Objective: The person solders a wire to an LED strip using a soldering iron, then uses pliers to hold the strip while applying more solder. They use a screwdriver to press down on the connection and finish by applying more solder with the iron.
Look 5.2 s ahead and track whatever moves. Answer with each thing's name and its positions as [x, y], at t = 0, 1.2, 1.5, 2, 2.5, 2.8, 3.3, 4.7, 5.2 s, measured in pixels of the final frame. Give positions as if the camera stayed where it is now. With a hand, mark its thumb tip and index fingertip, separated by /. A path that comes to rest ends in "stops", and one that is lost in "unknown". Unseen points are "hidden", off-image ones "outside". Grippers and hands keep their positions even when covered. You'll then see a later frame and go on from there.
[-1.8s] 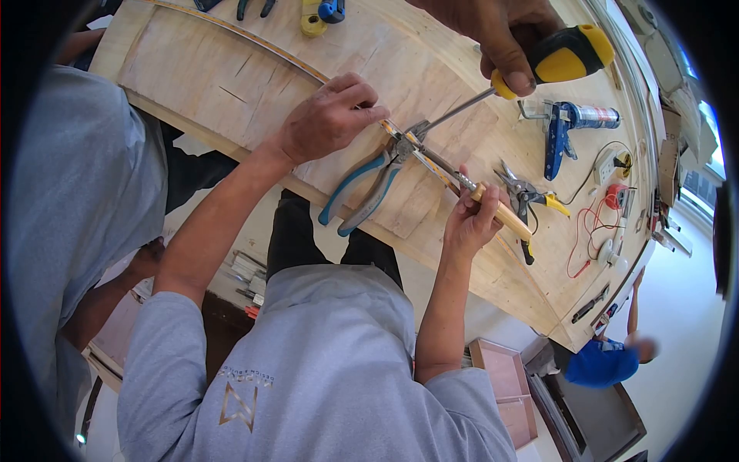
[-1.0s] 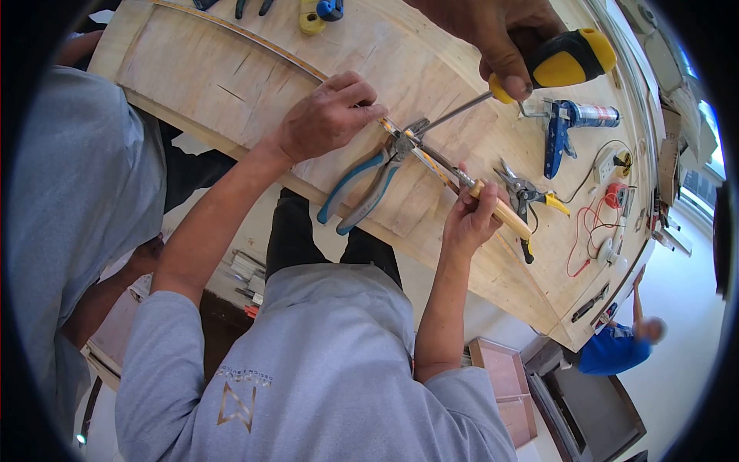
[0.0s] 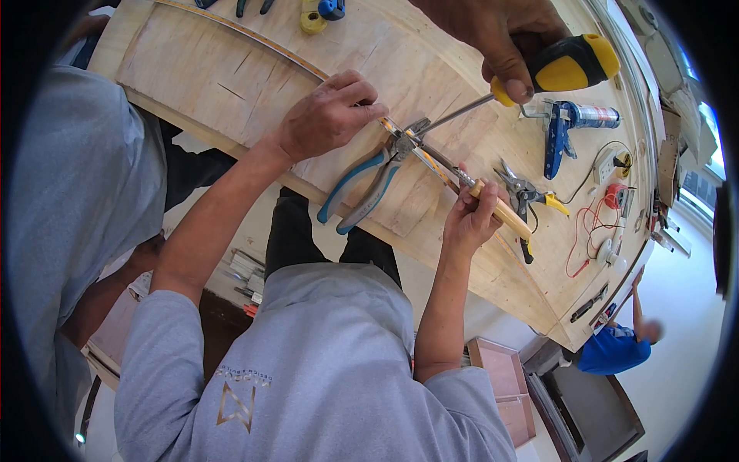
soldering iron with wooden handle: [475, 187] [475, 187] [475, 187] [475, 187] [474, 186] [474, 187] [479, 189] [469, 214] [475, 189]
large pliers with blue-grey handles: [379, 167] [379, 167] [379, 167] [379, 167] [379, 167] [379, 167] [379, 167] [394, 160] [357, 161]
left hand: [367, 115]/[381, 108] [367, 116]/[382, 109] [367, 116]/[382, 109] [368, 116]/[381, 109] [368, 116]/[381, 110] [370, 115]/[381, 109] [366, 104]/[376, 96] [387, 201]/[377, 151] [349, 172]/[344, 136]
right hand: [492, 184]/[487, 188] [492, 184]/[487, 188] [492, 185]/[487, 189] [492, 185]/[487, 189] [491, 184]/[487, 189] [490, 185]/[486, 189] [495, 190]/[491, 192] [494, 231]/[473, 233] [505, 204]/[486, 207]

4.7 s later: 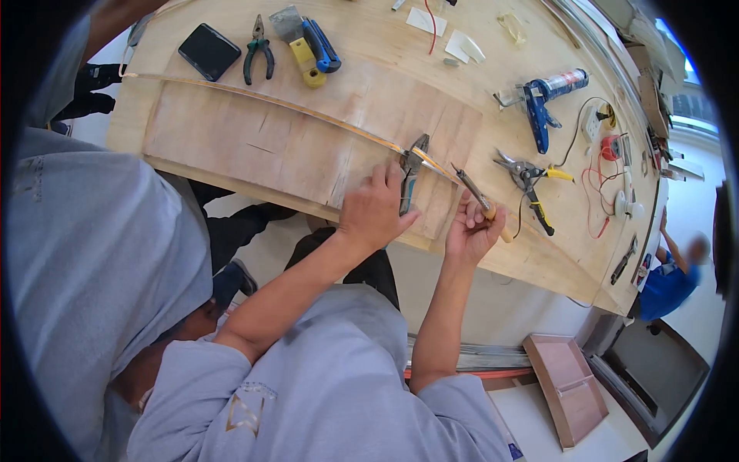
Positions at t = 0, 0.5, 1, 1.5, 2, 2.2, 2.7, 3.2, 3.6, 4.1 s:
soldering iron with wooden handle: [482, 201] [480, 179] [490, 187] [493, 191] [480, 193] [473, 193] [466, 196] [469, 199] [468, 198] [463, 194]
large pliers with blue-grey handles: [409, 176] [379, 184] stops
long yellow LED strip: [393, 147] [393, 147] [408, 147] [405, 145] [398, 144] stops
left hand: [412, 209]/[393, 170] [375, 192]/[364, 164] [401, 147]/[393, 141] [400, 146]/[390, 141] [371, 145]/[377, 133] [366, 157]/[373, 147] [370, 149]/[384, 136] [371, 145]/[382, 134] [372, 141]/[377, 137] [372, 141]/[376, 135]
right hand: [507, 209]/[489, 216] [508, 183]/[493, 191] [513, 188]/[502, 192] [513, 191]/[504, 192] [502, 195]/[492, 196] [492, 193]/[483, 197] [484, 196]/[478, 201] stops

